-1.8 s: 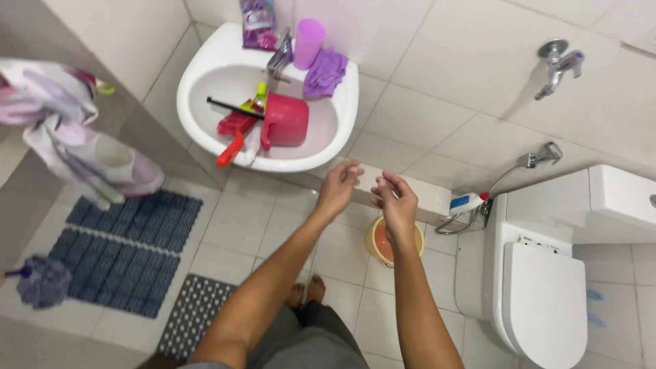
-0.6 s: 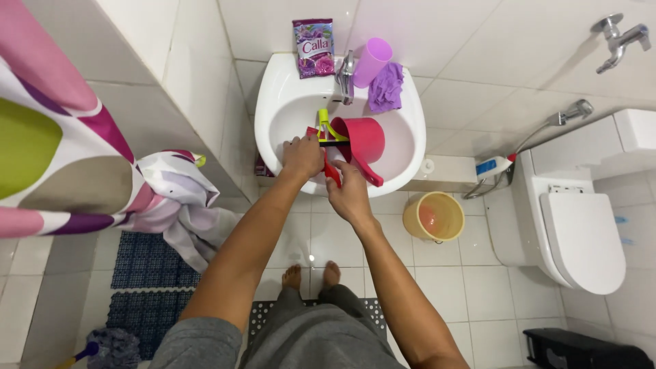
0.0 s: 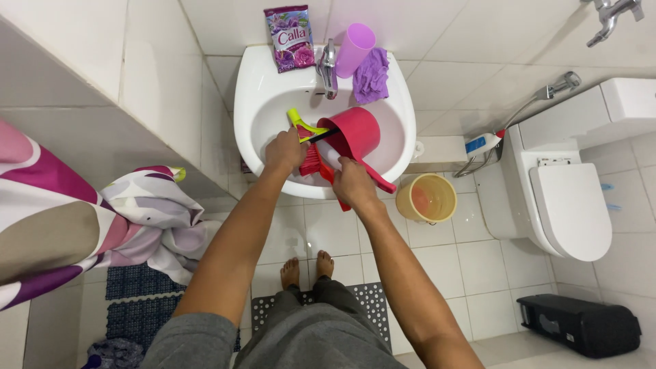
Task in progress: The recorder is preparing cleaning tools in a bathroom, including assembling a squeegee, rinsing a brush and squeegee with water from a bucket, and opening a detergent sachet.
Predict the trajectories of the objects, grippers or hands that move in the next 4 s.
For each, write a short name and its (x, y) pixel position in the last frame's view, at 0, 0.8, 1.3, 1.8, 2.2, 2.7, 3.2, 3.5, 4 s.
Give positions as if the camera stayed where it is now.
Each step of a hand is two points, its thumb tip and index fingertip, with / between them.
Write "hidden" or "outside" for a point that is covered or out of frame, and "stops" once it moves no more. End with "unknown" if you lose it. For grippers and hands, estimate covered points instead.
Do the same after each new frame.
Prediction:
lime green squeegee head: (304, 129) (295, 149) (289, 123) (298, 129) (299, 127) (286, 123) (291, 130) (292, 136) (293, 137)
white spray bottle handle with purple tip: (330, 156) (338, 160) (344, 165) (339, 158) (374, 157) (366, 180) stops
white spray nozzle with tube: hidden hidden hidden (351, 164) (387, 98) (335, 143) (335, 167) stops
red hand brush: (317, 164) (339, 189) stops
left hand: (308, 145)/(295, 138) (289, 161)/(282, 159) (274, 143)/(275, 158) (287, 142)/(298, 154) (286, 141)/(295, 153) (272, 137)/(285, 145) (276, 142)/(283, 151) (276, 148)/(283, 156) (281, 147)/(283, 160)
right hand: (339, 171)/(342, 159) (345, 164)/(349, 152) (351, 170)/(348, 163) (331, 165)/(335, 149) (386, 116)/(378, 104) (341, 157)/(337, 149) (333, 182)/(342, 163) (336, 183)/(341, 167) (338, 182)/(341, 171)

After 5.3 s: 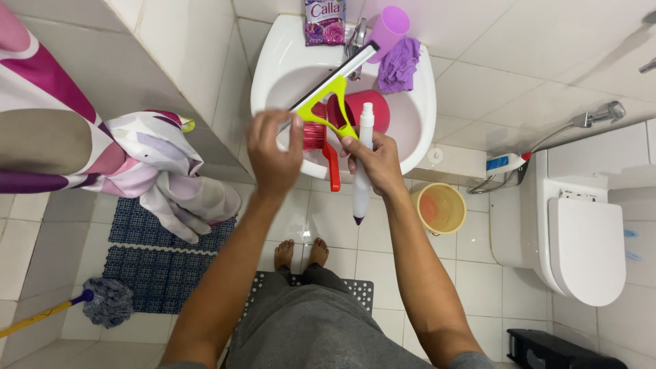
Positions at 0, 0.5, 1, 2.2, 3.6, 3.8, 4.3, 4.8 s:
lime green squeegee head: (330, 99) (294, 110) (327, 97) (299, 76) (237, 48) (276, 68) (348, 107) (355, 109)
white spray bottle handle with purple tip: (363, 172) (360, 183) (344, 202) (338, 181) (373, 186) (379, 186) (366, 204) (366, 219)
white spray nozzle with tube: (367, 114) (374, 119) (329, 159) (313, 134) (278, 105) hidden hidden hidden
left hand: (297, 118)/(290, 115) (299, 113)/(315, 111) (309, 93)/(345, 98) (289, 80)/(321, 70) (235, 49)/(254, 30) (277, 75)/(295, 57) (351, 129)/(371, 129) (354, 134)/(379, 139)
right hand: (344, 140)/(341, 143) (377, 126)/(347, 128) (324, 170)/(322, 182) (321, 181)/(329, 170) (365, 169)/(362, 174) (394, 168)/(380, 169) (363, 178)/(354, 174) (373, 180)/(354, 171)

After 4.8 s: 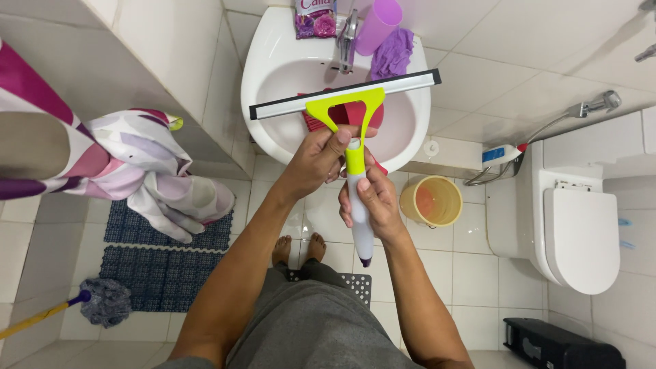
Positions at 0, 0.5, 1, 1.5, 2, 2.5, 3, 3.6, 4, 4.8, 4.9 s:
lime green squeegee head: (346, 106) (374, 90) (352, 112) (353, 118) (348, 119) (346, 100) (350, 89) (354, 87) (350, 97) (354, 101) (354, 102)
white spray bottle handle with purple tip: (360, 217) (358, 183) (346, 190) (347, 192) (342, 193) (351, 193) (350, 189) (364, 189) (368, 196) (372, 190) (372, 197)
white spray nozzle with tube: hidden hidden (189, 100) (191, 83) (276, 113) (313, 119) (340, 124) (352, 122) (351, 133) (351, 136) (352, 140)
left hand: (345, 131)/(372, 135) (314, 111)/(320, 106) (91, 43)/outside (122, 16)/outside (250, 53)/(281, 59) (338, 120)/(339, 103) (332, 116)/(337, 109) (352, 126)/(337, 108) (349, 129)/(346, 124) (354, 142)/(346, 128) (349, 140)/(348, 123)
right hand: (366, 178)/(347, 168) (360, 160)/(354, 146) (343, 174)/(339, 158) (343, 179)/(340, 161) (340, 180)/(336, 162) (340, 170)/(339, 150) (346, 163)/(342, 142) (359, 166)/(351, 143) (361, 171)/(354, 152) (362, 174)/(360, 151) (363, 176)/(360, 153)

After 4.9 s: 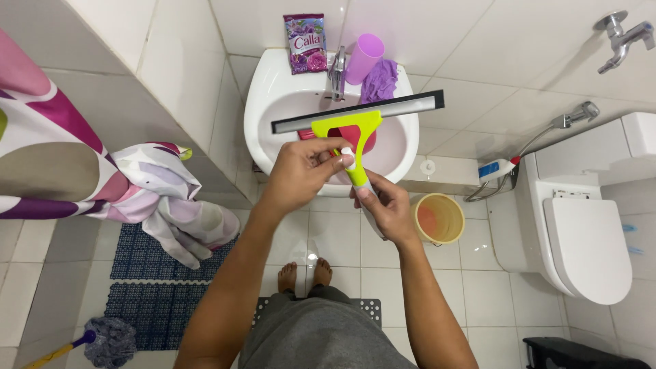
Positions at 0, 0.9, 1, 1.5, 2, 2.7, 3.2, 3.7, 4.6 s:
lime green squeegee head: (347, 124) (346, 128) (345, 132) (348, 131) (347, 142) (343, 137) (345, 137) (372, 124) (394, 125)
white spray bottle handle with purple tip: (371, 210) (370, 210) (370, 212) (373, 218) (374, 219) (373, 220) (372, 221) (366, 216) (344, 192)
white spray nozzle with tube: (347, 157) (346, 159) (345, 162) (351, 163) (348, 173) (350, 166) (350, 166) (370, 146) (389, 144)
left hand: (345, 156)/(343, 142) (353, 166)/(347, 151) (350, 165)/(348, 155) (358, 175)/(350, 160) (354, 183)/(357, 169) (357, 178)/(355, 170) (359, 173)/(357, 164) (333, 176)/(332, 176) (348, 219)/(342, 196)
right hand: (360, 190)/(356, 170) (359, 194)/(357, 170) (359, 196)/(357, 172) (363, 197)/(357, 176) (364, 205)/(356, 187) (364, 201)/(354, 183) (363, 201)/(356, 180) (371, 180)/(362, 176) (392, 143)/(378, 138)

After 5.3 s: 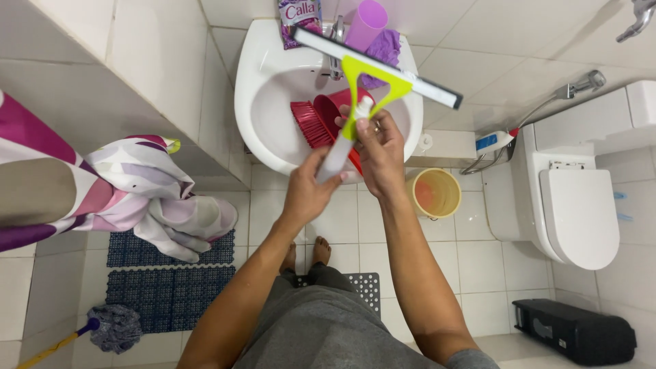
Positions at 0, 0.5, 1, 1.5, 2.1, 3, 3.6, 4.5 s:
lime green squeegee head: (375, 79) (281, 53) (269, 52) (281, 41) (485, 136) (455, 198) (422, 170) (402, 189)
white spray bottle handle with purple tip: (334, 161) (299, 126) (292, 124) (300, 122) (449, 202) (453, 213) (455, 219) (429, 237)
white spray nozzle with tube: (364, 107) (282, 78) (270, 69) (285, 69) (467, 159) (455, 209) hidden (401, 202)
red hand brush: (318, 128) (327, 134) (322, 132) (333, 120) (487, 175) (474, 194) (428, 173) (415, 206)
pinkish-red water dipper: (341, 113) (341, 113) (341, 113) (341, 113) (341, 113) (341, 113) (341, 113) (474, 136)
left hand: (347, 178)/(335, 152) (311, 134)/(295, 112) (305, 130)/(287, 109) (315, 130)/(298, 106) (471, 205)/(459, 188) (474, 205)/(468, 214) (413, 183)/(416, 183) (419, 204)/(417, 210)
right hand: (364, 123)/(361, 108) (361, 158)/(363, 150) (361, 159)/(360, 151) (375, 156)/(374, 151) (475, 228)/(471, 222) (477, 233)/(471, 230) (433, 166)/(432, 162) (509, 185)/(493, 176)

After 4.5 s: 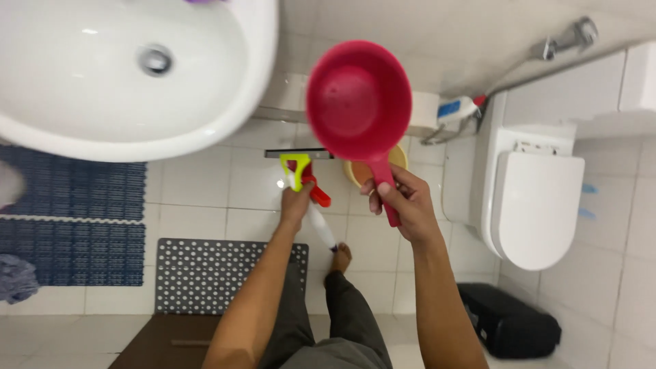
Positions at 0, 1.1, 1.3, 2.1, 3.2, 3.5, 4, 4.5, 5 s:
lime green squeegee head: (296, 162) (343, 168) (342, 166) (335, 148) (312, 163) (309, 155) (297, 146) (314, 160) (331, 164)
white spray bottle handle with purple tip: (321, 225) (344, 194) (335, 195) (339, 195) (325, 208) (338, 193) (330, 183) (317, 187) (303, 191)
white spray nozzle with tube: (292, 178) (338, 176) (335, 174) (330, 158) (307, 173) (308, 167) (296, 157) (313, 170) (324, 172)
red hand brush: (312, 184) (344, 158) (340, 158) (342, 166) (328, 169) (321, 162) (310, 161) (298, 160) (318, 161)
pinkish-red water dipper: (359, 100) (370, 160) (371, 160) (368, 160) (366, 155) (350, 158) (337, 161) (356, 153) (346, 151)
left hand: (314, 184)/(315, 190) (349, 176)/(346, 169) (345, 175)/(343, 172) (343, 163)/(341, 163) (321, 175)/(324, 176) (322, 164)/(326, 165) (311, 155)/(315, 155) (318, 172)/(313, 167) (328, 174)/(327, 168)
right hand: (377, 185)/(367, 166) (362, 176)/(366, 174) (373, 176)/(372, 177) (372, 187)/(372, 187) (370, 182)/(370, 179) (360, 187)/(361, 182) (350, 193)/(351, 187) (361, 187)/(364, 179) (355, 186)/(357, 177)

